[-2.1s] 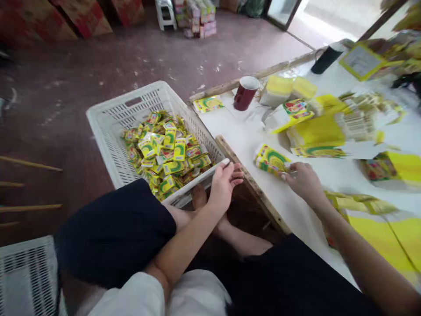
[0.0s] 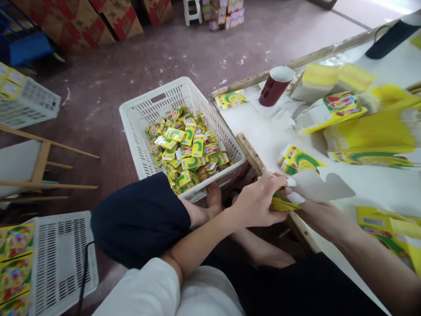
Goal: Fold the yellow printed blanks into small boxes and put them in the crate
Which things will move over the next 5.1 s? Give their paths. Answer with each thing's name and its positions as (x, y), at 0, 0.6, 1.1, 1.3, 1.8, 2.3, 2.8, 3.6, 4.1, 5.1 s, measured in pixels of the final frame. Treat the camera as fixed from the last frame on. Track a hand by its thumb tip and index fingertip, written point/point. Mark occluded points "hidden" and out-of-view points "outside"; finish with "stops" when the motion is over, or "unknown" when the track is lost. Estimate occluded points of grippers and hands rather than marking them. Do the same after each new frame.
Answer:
yellow printed box blank: (284, 198) (281, 186) (278, 190) (215, 152) (200, 147) stops
yellow printed box blank: hidden hidden hidden (304, 162) (307, 163) (277, 167) (244, 179) (285, 173) (290, 197) (279, 187)
left hand: (292, 212)/(292, 185) (282, 203)/(281, 174) (287, 205)/(280, 176) (229, 152)/(234, 152) (263, 167)/(261, 168) (270, 179)/(272, 169) (231, 160)/(250, 166) (282, 193)/(257, 150) (294, 213)/(292, 178) (285, 204)/(281, 176)
right hand: (287, 188)/(270, 178) (289, 194)/(279, 168) (282, 198)/(282, 175) (314, 173)/(320, 165) (313, 178)/(325, 177) unknown

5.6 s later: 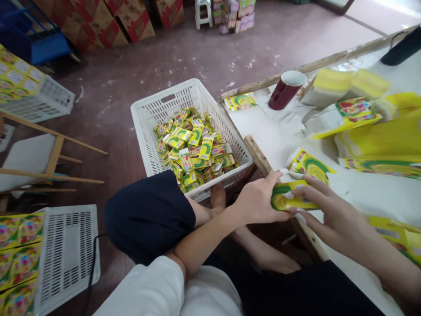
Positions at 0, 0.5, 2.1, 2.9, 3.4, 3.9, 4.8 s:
yellow printed box blank: (310, 167) (310, 167) (275, 190) (254, 184) (287, 186) (287, 189) (306, 207)
left hand: (298, 218)/(288, 173) (240, 147)/(217, 143) (284, 193)/(304, 193) (261, 173)/(266, 179) (287, 185)/(284, 180) (280, 177)/(280, 175) (300, 224)/(305, 189)
right hand: (298, 206)/(292, 198) (318, 185)/(326, 167) (288, 201)/(296, 190) (262, 216)/(267, 205) (284, 212)/(296, 194) (304, 200)/(305, 201) (302, 198)/(287, 180)

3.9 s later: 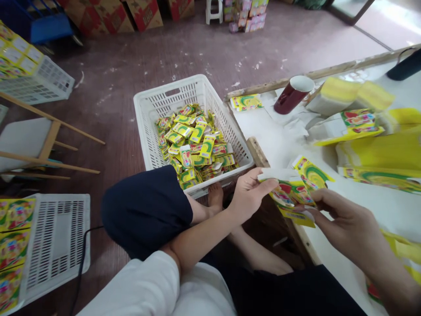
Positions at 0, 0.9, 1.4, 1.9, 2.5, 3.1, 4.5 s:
yellow printed box blank: (288, 193) (305, 211) (290, 195) (296, 200) (241, 160) (196, 149) (196, 149)
yellow printed box blank: hidden hidden hidden hidden (314, 171) (319, 173) (291, 197)
left hand: (283, 181)/(282, 179) (297, 228)/(305, 194) (284, 209)/(284, 178) (290, 218)/(291, 178) (264, 174)/(256, 156) (284, 181)/(277, 180) (298, 214)/(286, 175)
right hand: (303, 205)/(303, 206) (302, 203)/(288, 184) (308, 204)/(300, 179) (312, 214)/(298, 202) (313, 188)/(320, 172) (321, 188)/(340, 189) (304, 194)/(295, 174)

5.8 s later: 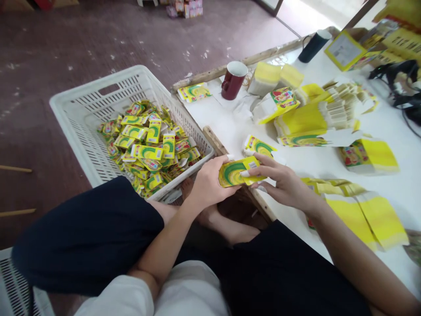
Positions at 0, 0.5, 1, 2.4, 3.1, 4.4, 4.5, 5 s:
yellow printed box blank: (241, 171) (181, 141) hidden hidden hidden hidden hidden hidden
yellow printed box blank: hidden (259, 149) (263, 150) (209, 174) (232, 172) (241, 179) (240, 171) (239, 173)
left hand: (240, 185)/(232, 160) (195, 148)/(199, 151) (234, 163)/(228, 162) (195, 163)/(217, 162) (240, 189)/(225, 148) (235, 186)/(233, 156) (235, 182)/(230, 157) (242, 187)/(233, 159)
right hand: (251, 182)/(243, 175) (263, 160)/(269, 150) (269, 159)/(282, 154) (224, 206)/(231, 188) (258, 173)/(250, 177) (245, 176)/(232, 162) (246, 175)/(237, 159) (251, 181)/(241, 176)

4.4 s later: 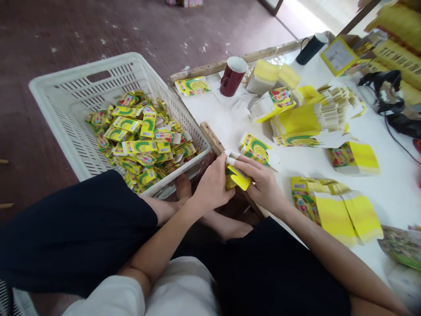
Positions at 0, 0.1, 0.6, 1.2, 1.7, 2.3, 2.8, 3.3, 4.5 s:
yellow printed box blank: (237, 176) (236, 169) (235, 170) (140, 147) (140, 147) (140, 147) (140, 147) (140, 147) hidden
yellow printed box blank: hidden hidden (256, 146) (256, 146) (255, 146) (226, 164) (233, 173) (237, 177) (142, 148)
left hand: (231, 184)/(230, 153) (231, 179)/(227, 155) (238, 185)/(230, 156) (190, 144)/(192, 145) (233, 168)/(230, 158) (222, 163)/(221, 159) (242, 186)/(233, 157) (239, 187)/(235, 162) (195, 143)/(200, 146)
right hand: (242, 173)/(229, 160) (242, 172)/(234, 156) (247, 179)/(237, 174) (264, 158)/(268, 155) (253, 164)/(266, 160) (232, 176)/(242, 170) (245, 176)/(248, 154) (238, 179)/(225, 161) (262, 156)/(268, 152)

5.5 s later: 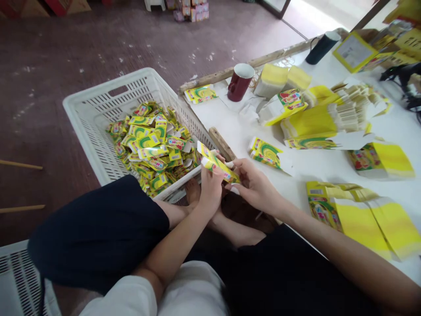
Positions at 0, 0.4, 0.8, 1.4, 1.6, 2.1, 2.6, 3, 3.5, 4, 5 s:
yellow printed box blank: (218, 165) (225, 164) (239, 169) (257, 185) (250, 185) (246, 176) (196, 151) (162, 162) stops
yellow printed box blank: hidden hidden hidden hidden hidden (268, 152) (268, 152) (267, 152) (247, 154) (230, 170) (253, 181)
left hand: (215, 163)/(225, 159) (225, 167)/(219, 162) (241, 196)/(221, 139) (250, 194)/(250, 170) (247, 191)/(235, 159) (242, 191)/(235, 153) (185, 149)/(202, 147) (228, 159)/(229, 162) (234, 168)/(235, 160) (229, 169)/(229, 164) (250, 192)/(244, 169)
right hand: (227, 187)/(227, 172) (239, 177)/(239, 174) (259, 173)/(249, 177) (254, 177)/(232, 163) (245, 184)/(229, 163) (250, 188)/(240, 185) (267, 158)/(275, 152) (269, 161)/(279, 157) (254, 172)/(266, 161) (235, 186)/(241, 175) (251, 177)/(234, 164)

